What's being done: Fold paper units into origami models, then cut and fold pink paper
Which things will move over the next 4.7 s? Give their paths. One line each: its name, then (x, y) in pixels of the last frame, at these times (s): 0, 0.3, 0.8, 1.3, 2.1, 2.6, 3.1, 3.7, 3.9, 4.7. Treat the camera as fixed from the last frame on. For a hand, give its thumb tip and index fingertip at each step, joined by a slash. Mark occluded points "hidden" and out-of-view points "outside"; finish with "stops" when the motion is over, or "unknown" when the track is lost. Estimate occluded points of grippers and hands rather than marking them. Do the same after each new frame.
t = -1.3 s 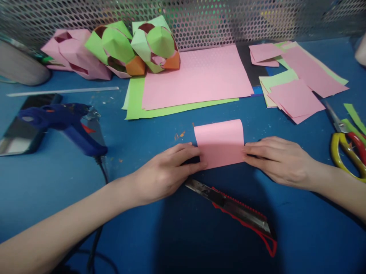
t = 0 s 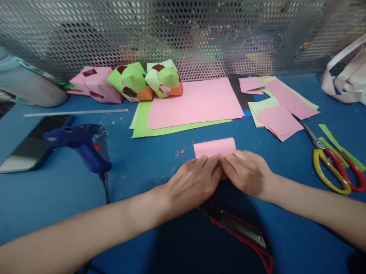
folded pink paper: (215, 151) (214, 149) (213, 157) (215, 155) (218, 160) (217, 158) (218, 161) (219, 153) (218, 141) (220, 161)
left hand: (214, 172)/(217, 173) (213, 171)/(218, 163) (215, 170)/(219, 155) (216, 169)/(210, 160) (219, 172)/(217, 148) (217, 170)/(214, 148) (204, 160)/(207, 142) (205, 139)/(207, 134) (202, 137)/(208, 132) (206, 180)/(222, 176)
right hand: (225, 163)/(219, 158) (225, 162)/(216, 155) (224, 161)/(212, 148) (224, 159)/(221, 142) (217, 168)/(213, 143) (217, 166)/(218, 142) (227, 149)/(224, 137) (230, 140)/(229, 140) (243, 139)/(228, 136) (237, 171)/(228, 169)

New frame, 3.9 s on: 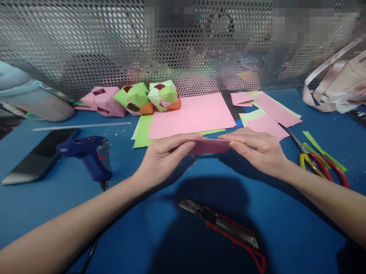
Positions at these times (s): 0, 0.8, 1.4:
folded pink paper: (210, 147) (213, 165) (217, 166)
left hand: (196, 144)/(202, 139) (201, 183)/(215, 179) (193, 181)/(203, 177)
right hand: (230, 144)/(219, 142) (229, 174)/(221, 173) (239, 181)/(230, 179)

